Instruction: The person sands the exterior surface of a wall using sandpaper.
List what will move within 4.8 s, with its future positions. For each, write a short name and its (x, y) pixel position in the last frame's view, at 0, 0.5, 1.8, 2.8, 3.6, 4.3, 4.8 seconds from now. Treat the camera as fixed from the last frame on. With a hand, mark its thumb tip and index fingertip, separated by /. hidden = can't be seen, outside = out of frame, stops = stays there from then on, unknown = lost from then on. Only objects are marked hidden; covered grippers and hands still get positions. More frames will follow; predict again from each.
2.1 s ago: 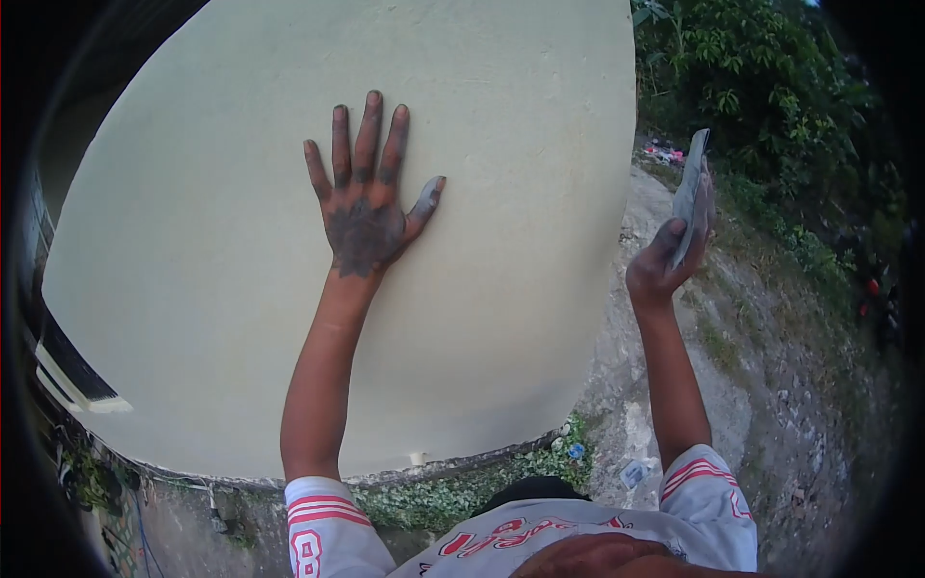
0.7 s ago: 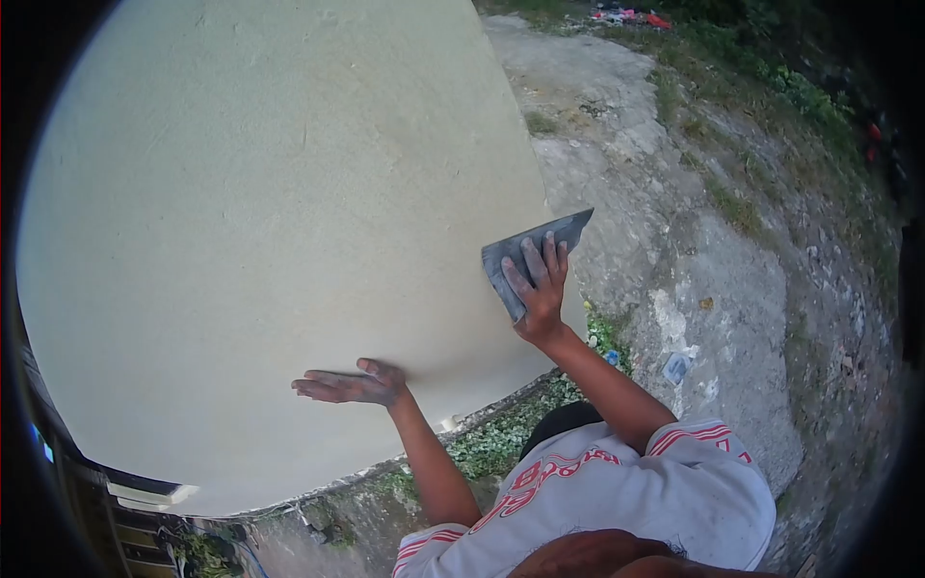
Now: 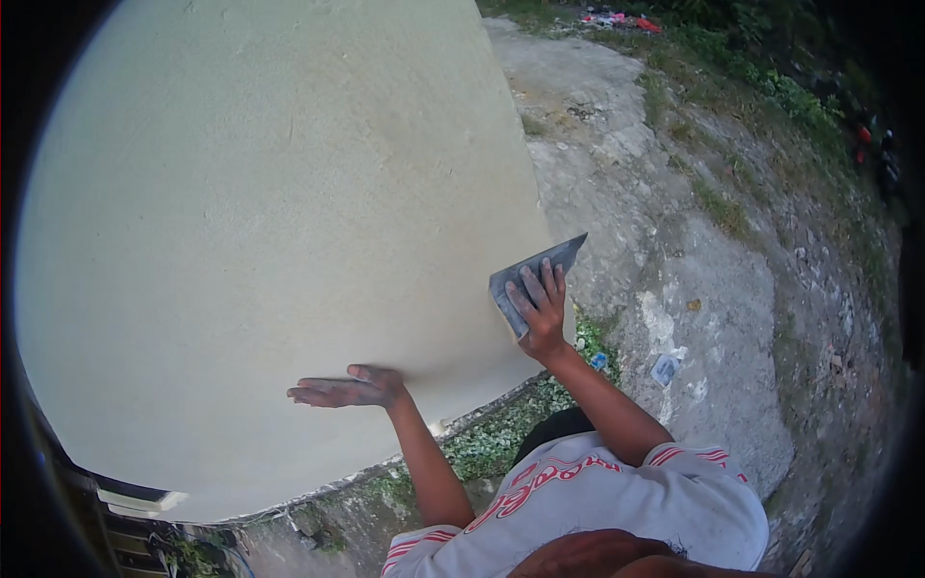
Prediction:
folded gray sandpaper sheet: (529, 280) (583, 346) (635, 172) (532, 138) outside (430, 79) (434, 80)
left hand: (350, 365)/(298, 381) (414, 296)/(318, 314) (478, 91)/(449, 70) (515, 221)/(501, 285) (503, 161)/(468, 239) (519, 170)/(471, 267) (518, 184)/(475, 271)
right hand: (507, 310)/(503, 283) (582, 359)/(583, 332) (646, 164)/(639, 171) (533, 118)/(523, 137) outside (460, 101)/(430, 73) (461, 102)/(434, 68)

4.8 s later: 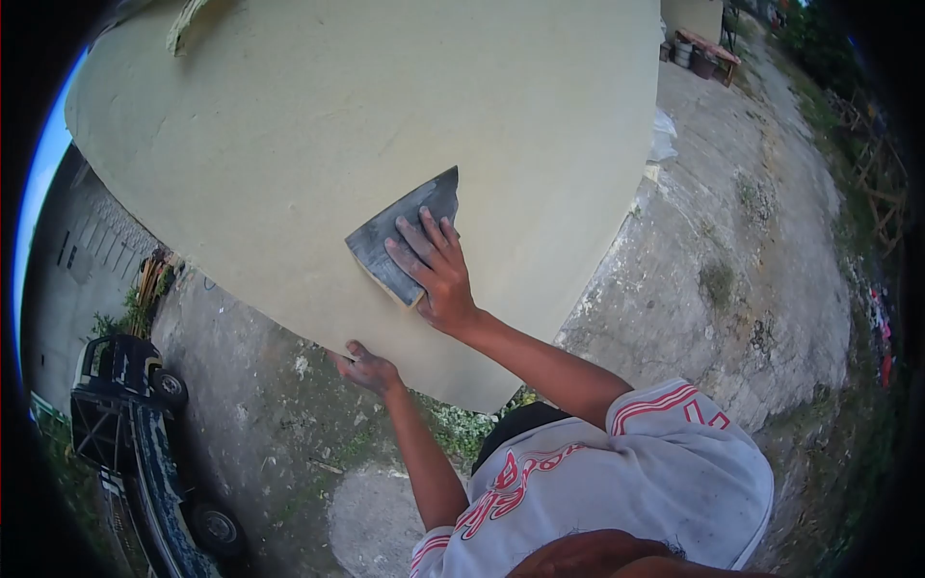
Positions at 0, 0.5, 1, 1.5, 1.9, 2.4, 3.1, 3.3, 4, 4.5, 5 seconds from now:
folded gray sandpaper sheet: (406, 234) (540, 159) (673, 182) (650, 99) (577, 43) (611, 25) outside (631, 4) outside (625, 15) outside
left hand: (349, 343)/(331, 331) (386, 294)/(321, 312) (500, 88)/(472, 40) (496, 90)/(468, 49) (492, 89)/(461, 51) (568, 3)/outside outside outside outside outside outside
right hand: (420, 264)/(400, 230) (537, 196)/(540, 157) (676, 181)/(673, 180) (648, 103)/(647, 96) (577, 60)/(569, 35) (615, 42)/(607, 14) outside (631, 17)/outside (638, 16)/outside (622, 29)/(619, 5) outside

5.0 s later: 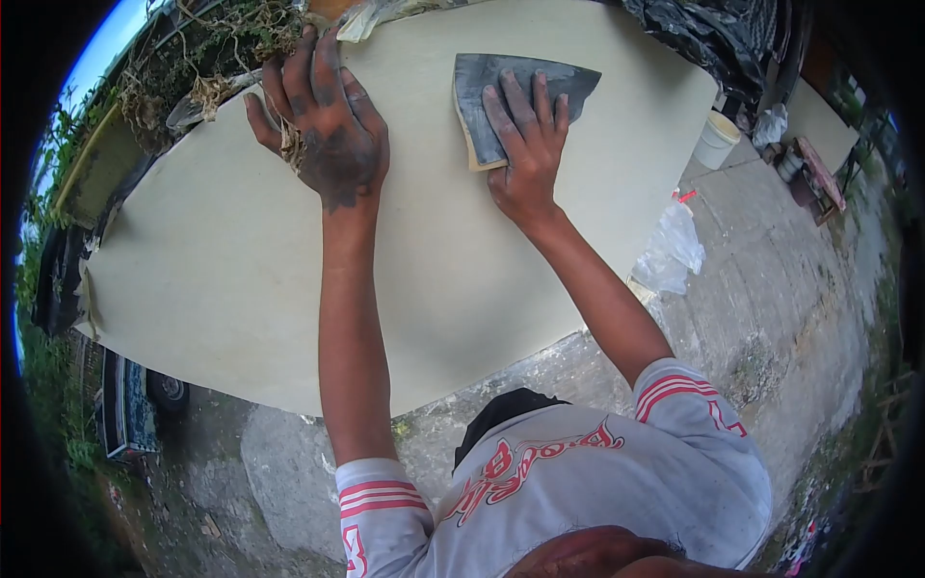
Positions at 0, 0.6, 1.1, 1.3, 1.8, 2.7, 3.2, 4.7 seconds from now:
folded gray sandpaper sheet: (516, 104) (493, 136) (487, 198) (471, 278) (463, 283) (401, 213) (299, 243) (210, 200)
left hand: (347, 74)/(330, 34) (348, 79)/(341, 28) (343, 83)/(331, 32) (346, 99)/(316, 41) (337, 88)/(324, 32) (405, 244)/(405, 232) (319, 264)/(277, 242) (256, 221)/(190, 195)
right hand: (512, 146)/(490, 87) (501, 171)/(471, 129) (505, 229)/(469, 200) (498, 301)/(458, 289) (487, 283)/(463, 260) (467, 158)/(483, 110) (542, 16)/outside (539, 16)/outside

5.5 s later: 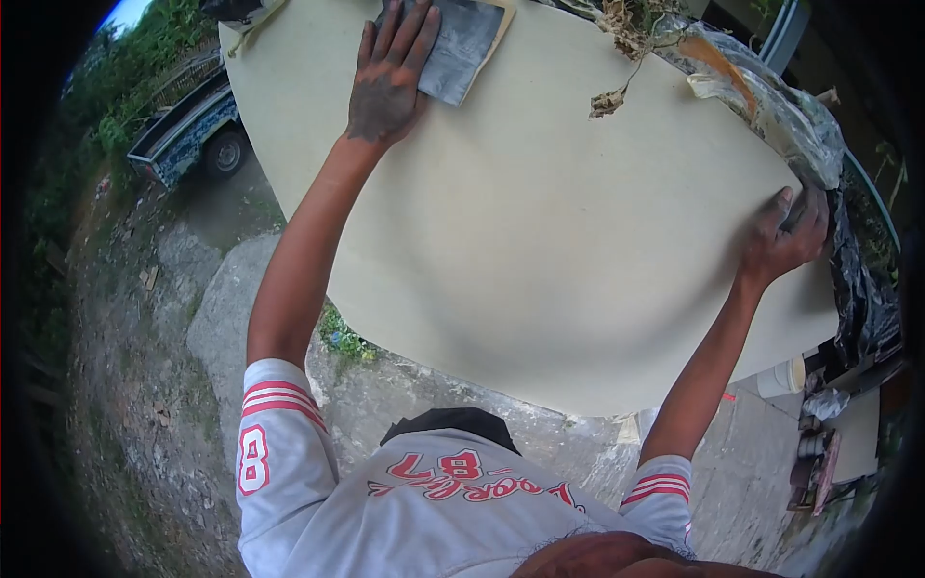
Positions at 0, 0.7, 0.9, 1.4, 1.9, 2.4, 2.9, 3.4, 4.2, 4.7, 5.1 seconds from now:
folded gray sandpaper sheet: (451, 43) (528, 98) (525, 93) (593, 119) (636, 148) (662, 163) (418, 130) (514, 143) (601, 230) (472, 139) (566, 182)
left hand: (445, 77)/(459, 21) (491, 115)/(509, 45) (505, 106)/(510, 37) (573, 130)/(575, 71) (608, 149)/(616, 99) (631, 161)/(664, 123) (433, 153)/(403, 107) (595, 175)/(593, 120) (598, 241)/(629, 221) (486, 164)/(490, 127) (570, 199)/(594, 174)

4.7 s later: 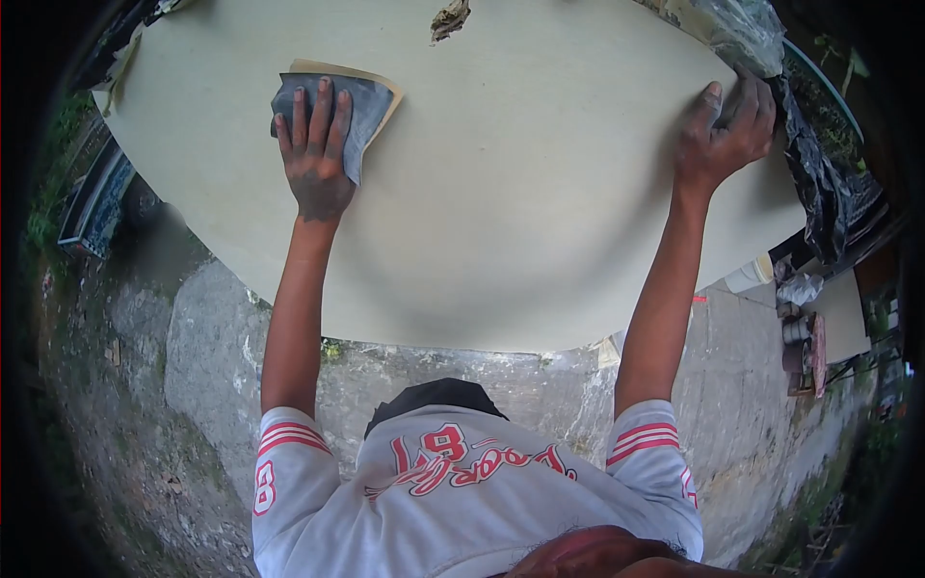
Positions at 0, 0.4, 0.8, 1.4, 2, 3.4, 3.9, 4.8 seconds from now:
folded gray sandpaper sheet: (340, 113) (454, 126) (472, 101) (421, 88) (318, 112) (271, 29) (298, 24) (306, 62)
left hand: (362, 134)/(355, 93) (464, 143)/(483, 109) (505, 126)/(525, 86) (458, 116)/(423, 59) (340, 140)/(319, 85) (296, 50)/outside (337, 45)/outside (314, 90)/(326, 46)

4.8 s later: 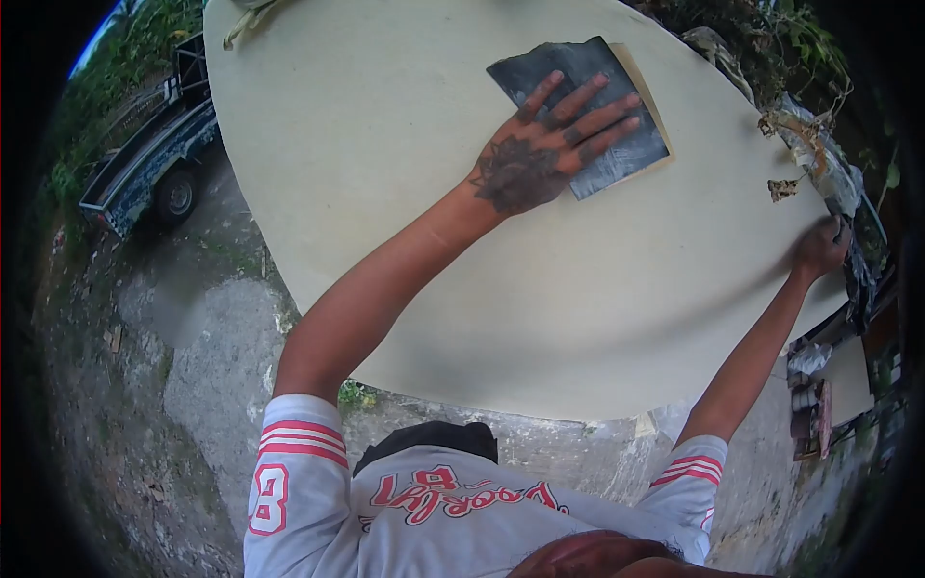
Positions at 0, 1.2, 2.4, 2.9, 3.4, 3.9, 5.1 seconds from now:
folded gray sandpaper sheet: (585, 116) (523, 190) (482, 273) (488, 267) (620, 284) (690, 239) (590, 243)
left hand: (569, 144)/(631, 118) (546, 233)/(543, 184) (473, 292)/(446, 250) (472, 286)/(471, 283) (513, 288)/(521, 252) (553, 146)/(571, 85) (631, 41)/(621, 4)
right hand: (836, 217)/(836, 210) (580, 256)/(609, 230) (489, 310)/(505, 284) (453, 334)/(508, 276) (603, 315)/(623, 288) (646, 265)/(689, 233) (583, 270)/(578, 223)

